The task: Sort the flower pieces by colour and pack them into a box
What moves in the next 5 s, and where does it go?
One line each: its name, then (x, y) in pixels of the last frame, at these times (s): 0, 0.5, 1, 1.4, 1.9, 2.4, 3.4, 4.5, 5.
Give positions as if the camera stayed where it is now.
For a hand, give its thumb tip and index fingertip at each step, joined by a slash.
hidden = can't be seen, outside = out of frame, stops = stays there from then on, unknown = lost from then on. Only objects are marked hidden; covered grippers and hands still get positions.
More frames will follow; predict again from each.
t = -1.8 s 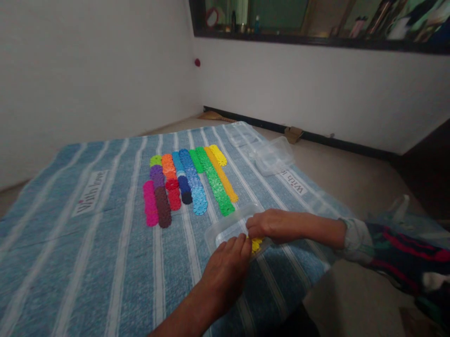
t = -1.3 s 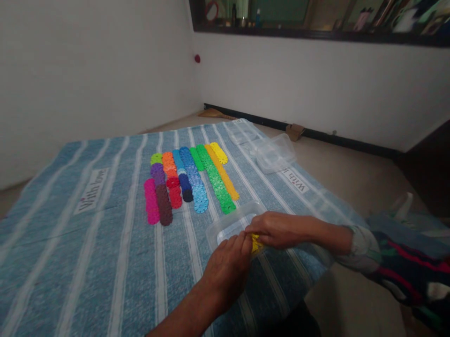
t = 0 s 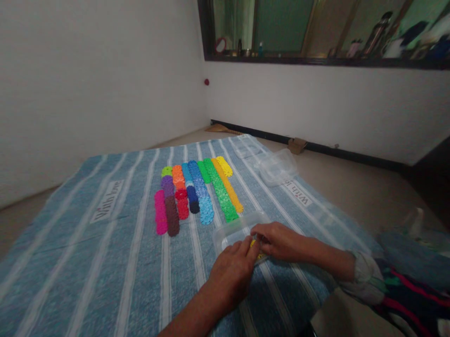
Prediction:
clear plastic box: (242, 237) (236, 233) (232, 231) (231, 230) (229, 231) (227, 230) (223, 228) (204, 246) (196, 245)
long row of yellow flower pieces: (254, 246) (249, 242) (246, 244) (245, 243) (245, 243) (243, 243) (238, 241) (214, 265) (206, 262)
left hand: (243, 268)/(260, 241) (236, 264)/(253, 236) (234, 255)/(249, 233) (234, 253)/(248, 232) (234, 255)/(247, 234) (233, 254)/(247, 233) (226, 253)/(242, 230) (201, 280)/(223, 251) (197, 275)/(216, 246)
right hand: (260, 247)/(255, 245) (252, 243)/(248, 243) (247, 241)/(241, 237) (248, 238)/(235, 230) (247, 238)/(239, 238) (244, 237)/(240, 236) (239, 235)/(234, 235) (213, 278)/(207, 260) (205, 277)/(196, 245)

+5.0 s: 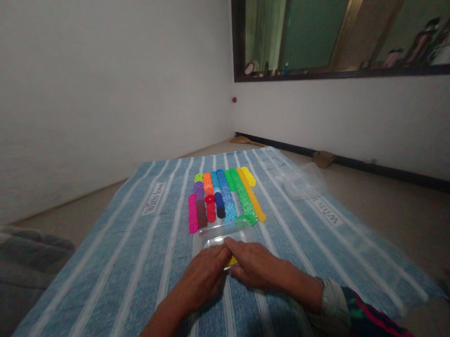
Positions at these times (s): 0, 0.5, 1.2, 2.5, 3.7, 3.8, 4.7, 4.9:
long row of yellow flower pieces: (232, 261) (232, 259) (234, 256) (221, 255) (222, 258) stops
small stack of yellow flower pieces: (252, 183) (252, 183) (252, 183) (249, 181) (244, 219) (244, 240) (245, 251) (245, 250)
left hand: (224, 272)/(241, 247) (223, 270)/(240, 243) (217, 271)/(236, 248) (205, 250)/(210, 231) (209, 246)/(211, 237) stops
right hand: (231, 274)/(223, 244) (230, 272)/(224, 245) (254, 215)/(250, 209) (248, 184)/(248, 180) (249, 219)/(246, 220) (247, 234)/(242, 238) (248, 246)/(240, 251) (246, 245)/(236, 247)

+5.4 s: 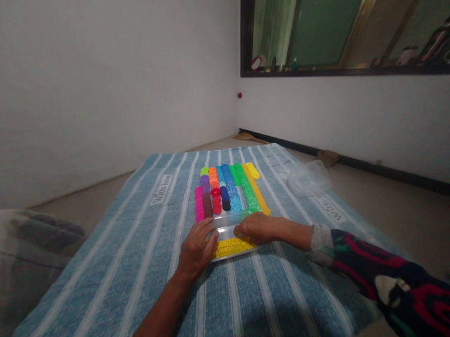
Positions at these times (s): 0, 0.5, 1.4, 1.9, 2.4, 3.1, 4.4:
small stack of yellow flower pieces: (255, 174) (255, 174) (251, 174) (251, 174) (252, 174) (258, 171) (251, 239)
right hand: (248, 239)/(241, 238) (254, 204)/(242, 200) (253, 180)/(249, 170) (252, 179)/(251, 174) (251, 176)/(251, 171) (259, 175)/(259, 172) (257, 237)/(249, 247)

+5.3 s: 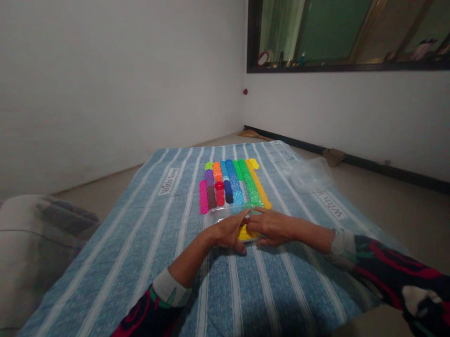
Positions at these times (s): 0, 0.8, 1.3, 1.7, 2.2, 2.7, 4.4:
clear plastic box: (235, 225) (235, 225) (234, 226) (233, 226) (233, 225) (231, 226) (228, 231)
long row of yellow flower pieces: (243, 234) (243, 233) (244, 233) (244, 231) (245, 230) (246, 228) (229, 236)
left hand: (246, 257)/(253, 210) (246, 253)/(254, 211) (249, 255)/(256, 212) (248, 239)/(250, 221) (251, 235)/(252, 226) (252, 234)/(254, 227) (246, 248)/(252, 234)
right hand: (258, 247)/(248, 235) (258, 244)/(249, 234) (255, 247)/(240, 227) (253, 243)/(242, 225) (253, 242)/(245, 229) (254, 239)/(250, 226) (258, 239)/(253, 227)

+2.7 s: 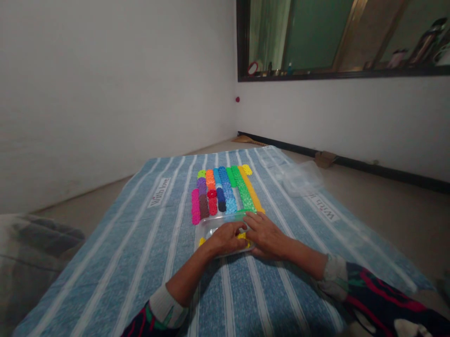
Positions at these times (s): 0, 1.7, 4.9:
long row of yellow flower pieces: (240, 238) (223, 247) hidden
left hand: (246, 243)/(248, 236) (240, 259)/(246, 243) unknown
right hand: (248, 249)/(244, 236) (251, 249)/(246, 236) (243, 174)/(243, 171)

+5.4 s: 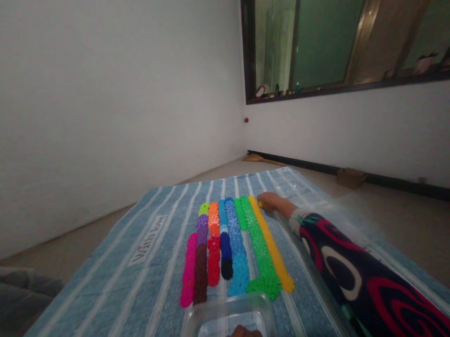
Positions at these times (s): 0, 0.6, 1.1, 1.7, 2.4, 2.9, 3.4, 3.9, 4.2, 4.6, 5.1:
thick stack of yellow flower pieces: (261, 203) (270, 208) outside outside outside outside outside outside outside outside outside
right hand: (261, 208)/(259, 204) (269, 214)/(267, 211) (285, 323)/(273, 328) outside outside outside outside outside outside outside/(266, 333) outside/(286, 325)

